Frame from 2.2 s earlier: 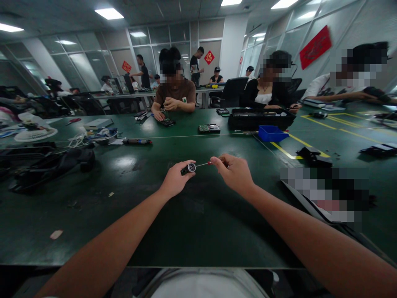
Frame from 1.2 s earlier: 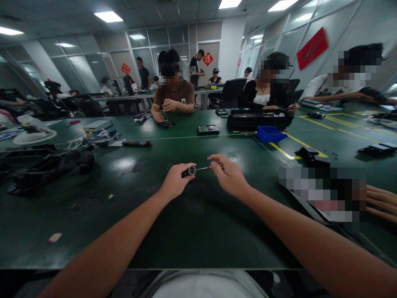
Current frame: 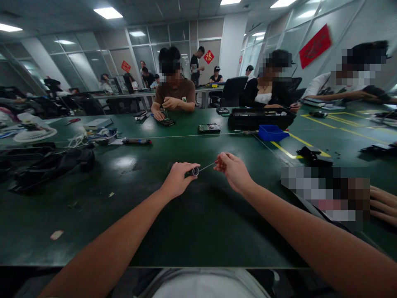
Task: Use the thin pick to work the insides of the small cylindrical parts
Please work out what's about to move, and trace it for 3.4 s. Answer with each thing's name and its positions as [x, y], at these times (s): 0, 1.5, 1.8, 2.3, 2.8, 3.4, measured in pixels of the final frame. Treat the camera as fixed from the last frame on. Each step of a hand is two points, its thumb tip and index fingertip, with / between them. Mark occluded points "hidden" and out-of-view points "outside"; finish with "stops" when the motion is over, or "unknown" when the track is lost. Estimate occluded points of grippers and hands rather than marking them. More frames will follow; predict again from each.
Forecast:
left hand: [195, 176]/[200, 165] [192, 172]/[196, 161] [193, 173]/[197, 162] [193, 175]/[197, 164] [192, 174]/[194, 164] [201, 176]/[203, 174]
right hand: [220, 152]/[218, 158] [214, 158]/[211, 160] [213, 159]/[210, 161] [213, 160]/[211, 161] [216, 158]/[214, 160] [217, 156]/[215, 158]

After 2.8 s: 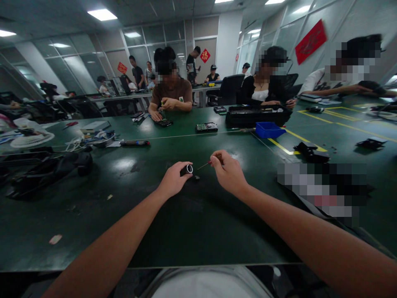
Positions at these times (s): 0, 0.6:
left hand: [190, 174]/[192, 164] [199, 175]/[201, 173]

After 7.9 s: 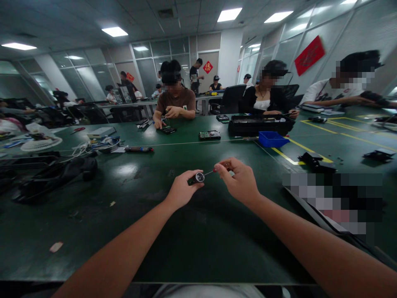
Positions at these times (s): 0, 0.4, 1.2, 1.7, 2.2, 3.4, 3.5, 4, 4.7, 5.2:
right hand: [217, 165]/[217, 168] [218, 166]/[214, 167] [226, 155]/[222, 160] [218, 160]/[217, 167] [219, 163]/[215, 167] [217, 164]/[215, 167] [216, 165]/[214, 167] [222, 163]/[219, 164] stops

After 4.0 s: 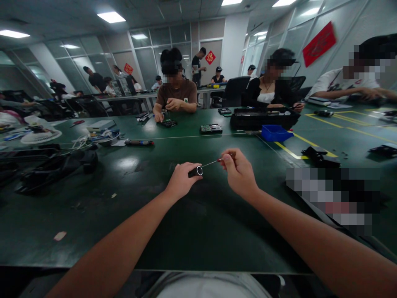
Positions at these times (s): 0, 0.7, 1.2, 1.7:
left hand: [201, 176]/[202, 165] [198, 172]/[197, 162] [200, 174]/[201, 169] [194, 169]/[193, 168]

